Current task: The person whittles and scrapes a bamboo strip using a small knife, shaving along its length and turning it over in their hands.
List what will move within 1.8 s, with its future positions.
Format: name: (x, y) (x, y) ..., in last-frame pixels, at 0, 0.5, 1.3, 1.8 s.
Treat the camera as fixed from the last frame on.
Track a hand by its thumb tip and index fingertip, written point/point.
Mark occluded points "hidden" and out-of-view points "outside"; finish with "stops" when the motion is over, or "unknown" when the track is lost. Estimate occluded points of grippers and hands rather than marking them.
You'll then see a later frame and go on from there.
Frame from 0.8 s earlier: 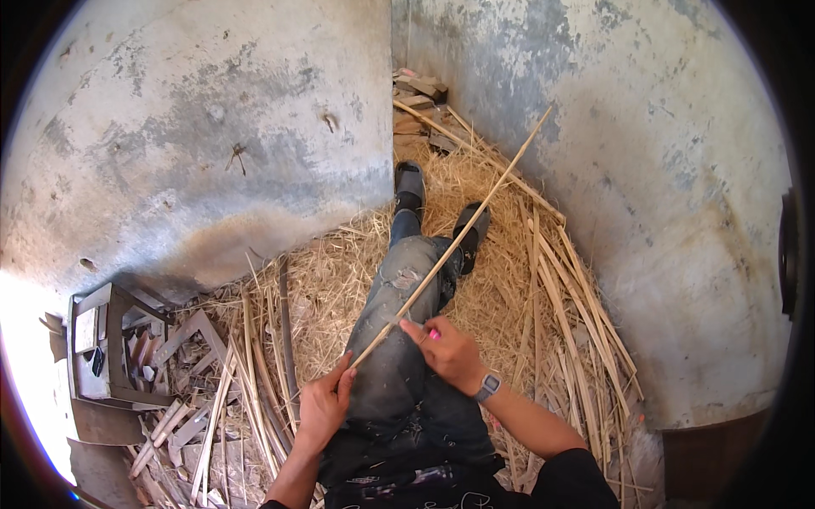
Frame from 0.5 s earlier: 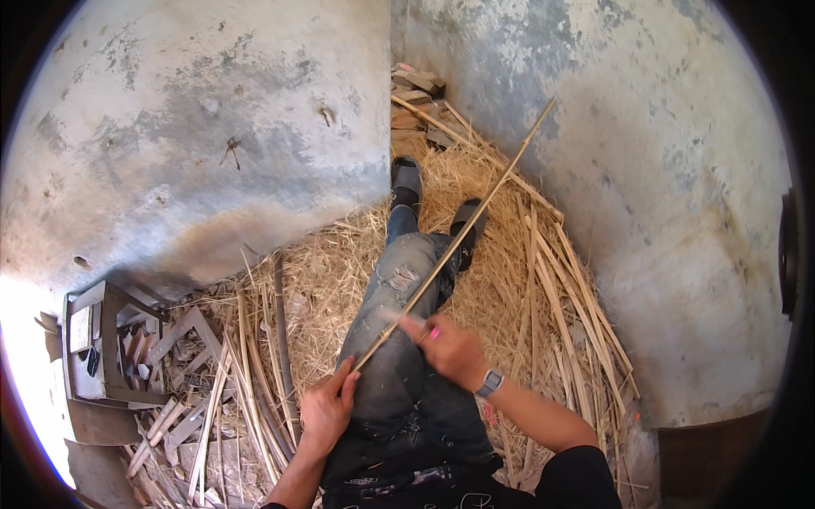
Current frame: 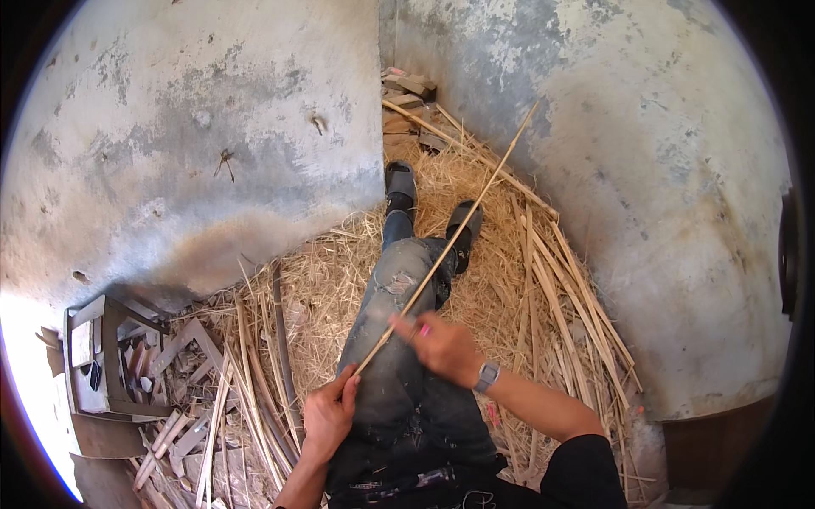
long bamboo strip: (455, 238) (456, 245) (442, 266) (434, 267)
small knife with pink handle: (402, 321) (445, 268) (411, 305) (427, 291)
left hand: (354, 381)/(350, 368) (357, 384)/(351, 369) (323, 411)/(316, 395) (318, 416)/(312, 402)
right hand: (428, 326)/(406, 305) (446, 303)/(428, 278) (436, 319)/(414, 300) (441, 300)/(423, 281)

